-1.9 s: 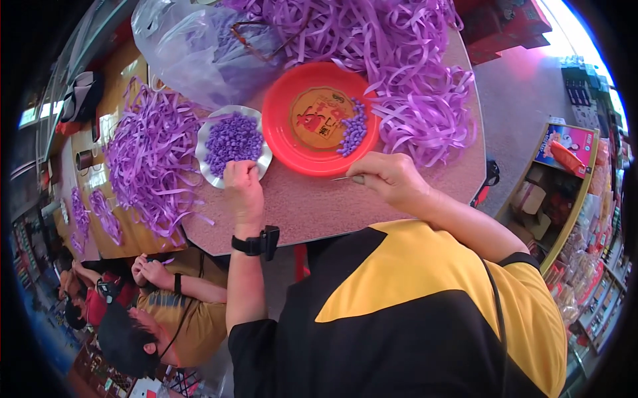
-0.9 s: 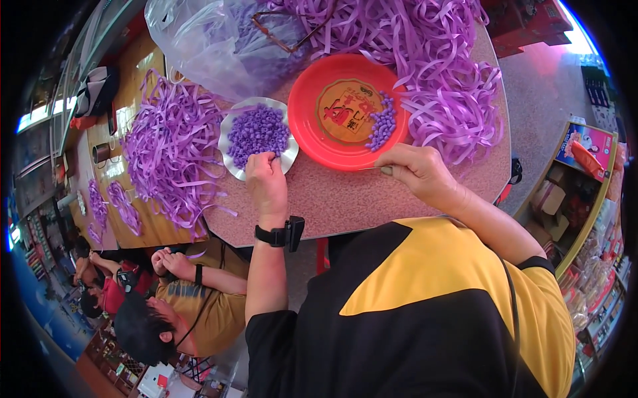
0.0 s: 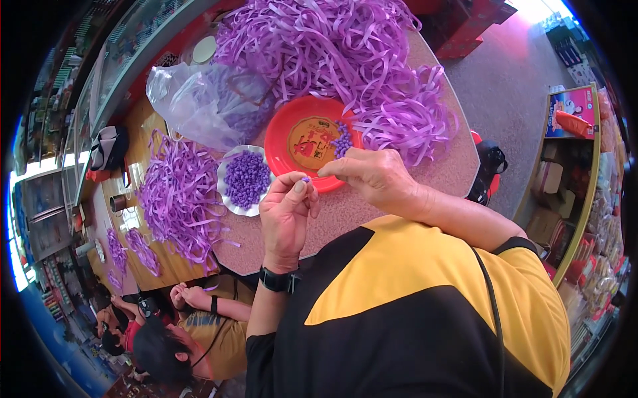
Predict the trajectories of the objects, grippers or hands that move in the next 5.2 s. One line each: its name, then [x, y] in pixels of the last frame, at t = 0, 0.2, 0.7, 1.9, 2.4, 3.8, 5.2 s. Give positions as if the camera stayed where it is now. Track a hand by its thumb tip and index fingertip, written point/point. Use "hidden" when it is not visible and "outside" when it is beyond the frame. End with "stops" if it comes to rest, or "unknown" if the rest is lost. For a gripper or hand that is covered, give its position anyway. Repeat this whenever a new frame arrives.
thin metal threading needle: [317, 178] [318, 176] [319, 169] hidden [412, 147] hidden hidden
purple satin ribbon: hidden hidden hidden [378, 154] [402, 155] [373, 195] [355, 185]
left hand: [296, 182]/[303, 175] [301, 179]/[305, 172] [301, 170]/[305, 164] [334, 125]/[333, 120] [357, 136]/[351, 132] [363, 227]/[361, 228] [353, 190]/[360, 181]
right hand: [346, 176]/[329, 171] [346, 174]/[330, 169] [345, 169]/[331, 162] [394, 149]/[384, 143] [420, 151]/[413, 145] [390, 193]/[372, 178] [370, 179]/[376, 179]

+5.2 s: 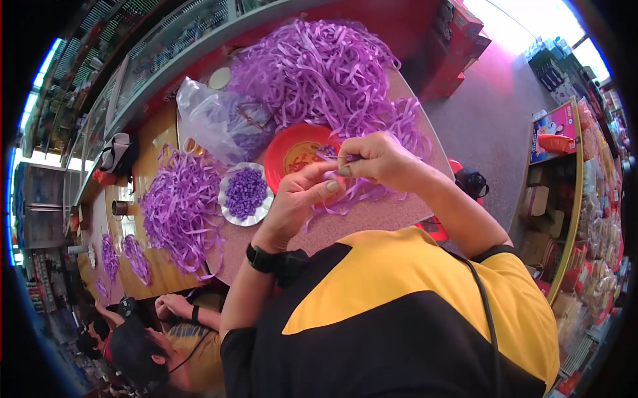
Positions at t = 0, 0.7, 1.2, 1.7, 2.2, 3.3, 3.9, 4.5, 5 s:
thin metal threading needle: hidden [325, 202] [304, 183] [308, 186] hidden hidden hidden hidden hidden
purple satin ribbon: [335, 179] [293, 195] [311, 195] [311, 195] [308, 197] [308, 194] [313, 191] stops
left hand: [333, 183]/[340, 178] [258, 172]/[264, 171] [284, 183]/[289, 181] [296, 191]/[300, 190] [294, 193]/[299, 193] [296, 192]/[300, 192] [297, 195]/[298, 195] [297, 194]/[301, 191] [301, 195]/[304, 191]
right hand: [347, 173]/[352, 173] [333, 216]/[337, 216] [328, 180]/[321, 176] [330, 181]/[319, 178] [326, 186]/[318, 182] [329, 189]/[320, 182] [341, 183]/[337, 176] [341, 187]/[332, 181] [345, 192]/[334, 182]

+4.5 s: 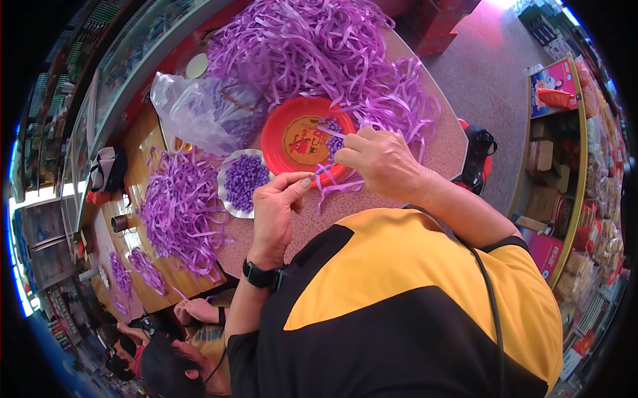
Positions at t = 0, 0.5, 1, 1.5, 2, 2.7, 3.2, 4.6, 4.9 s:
purple satin ribbon: [323, 172] [325, 173] [331, 176] [338, 159] [347, 161] [249, 170] [235, 176] hidden hidden
left hand: [307, 179]/[310, 175] [312, 181]/[314, 175] [332, 183]/[328, 173] [295, 188]/[292, 190] [310, 187]/[312, 191] [97, 211]/[102, 214] [110, 204]/[114, 205] [320, 152]/[319, 148] [325, 151]/[326, 144]
right hand: [356, 165]/[345, 160] [361, 170]/[348, 161] [359, 177]/[353, 169] [411, 139]/[403, 133] [422, 115]/[419, 116] [387, 126]/[385, 127] [388, 129]/[383, 125] [417, 130]/[413, 125] [408, 154]/[406, 149]

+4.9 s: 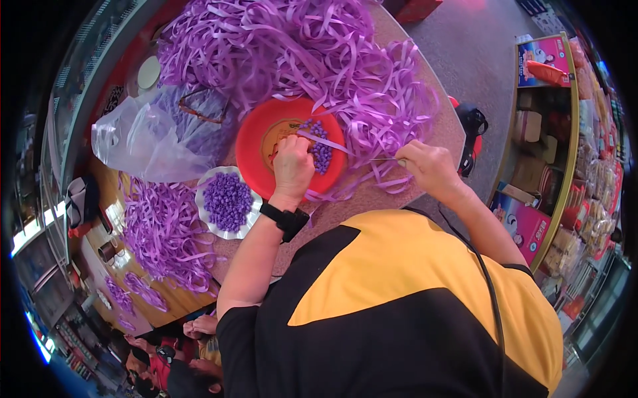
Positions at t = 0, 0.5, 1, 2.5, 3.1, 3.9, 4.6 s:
thin metal threading needle: [387, 159] [352, 151] [324, 165] [315, 190] [316, 193] [297, 202] [321, 205]
small purple bead: hidden hidden [312, 170] [321, 187] [322, 190] hidden hidden
small purple bead: hidden hidden hidden hidden hidden [283, 210] [311, 210]
left hand: [308, 154]/[308, 147] [304, 156]/[300, 152] [312, 174]/[303, 168] [249, 211]/[242, 206] [246, 212]/[240, 208] [290, 212]/[281, 205] [318, 212]/[311, 205]
right hand: [404, 160]/[401, 155] [370, 154]/[358, 146] [352, 161]/[334, 157] [330, 187]/[312, 183] [332, 188]/[318, 186] [322, 197]/[306, 194] [333, 199]/[321, 198]

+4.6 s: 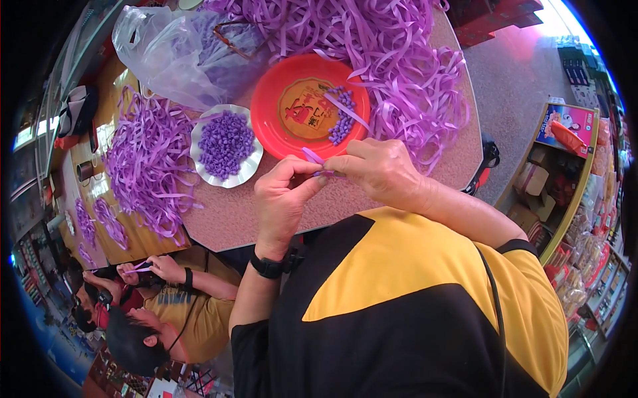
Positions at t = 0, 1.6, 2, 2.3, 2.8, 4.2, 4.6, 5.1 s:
thin metal threading needle: [329, 172] hidden [364, 163] [365, 172] [357, 182] [355, 157] [352, 160] [354, 162]
purple satin ribbon: [347, 109] [357, 135] [361, 148] [362, 150] [344, 154] [355, 165] [355, 166] [353, 157]
left hand: [324, 178]/[320, 169] [354, 140]/[360, 142] [340, 129]/[349, 122] [349, 153]/[360, 159] [323, 130]/[337, 126] [335, 166]/[340, 159] [337, 171]/[341, 165] [343, 174]/[344, 170]
right hand: [344, 171]/[332, 164] [378, 149]/[372, 145] [380, 176]/[372, 172] [382, 180]/[375, 173] [377, 190]/[370, 183] [381, 156]/[371, 148] [382, 158]/[370, 150] [383, 162]/[372, 155]

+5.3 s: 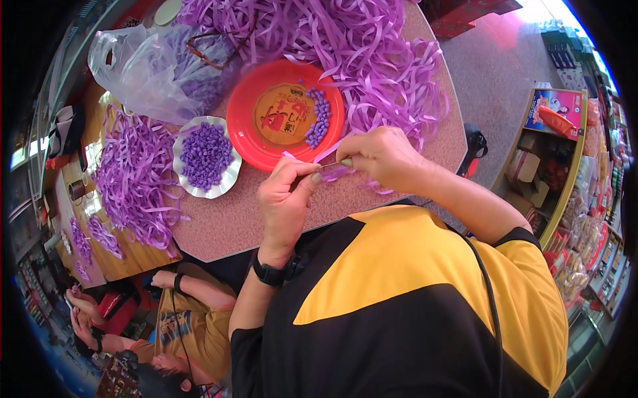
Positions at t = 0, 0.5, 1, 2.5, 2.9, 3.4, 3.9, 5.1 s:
thin metal threading needle: [331, 164] [330, 170] [329, 177] [342, 174] [337, 175] [367, 155] [397, 136] [377, 125]
purple satin ribbon: [327, 155] [329, 172] [326, 178] [336, 171] [330, 174] [330, 175] [338, 158] hidden
left hand: [319, 176]/[320, 170] [313, 177]/[313, 173] [312, 179]/[313, 174] [320, 179]/[318, 180] [319, 182]/[316, 185] [333, 182]/[330, 172] [289, 180]/[288, 182] [164, 138]/[159, 131]
right hand: [351, 164]/[346, 157] [344, 171]/[346, 163] [341, 177]/[343, 170] [354, 179]/[351, 170] [350, 173]/[344, 163] [353, 174]/[339, 169] [406, 139]/[397, 131] [391, 132]/[389, 126]

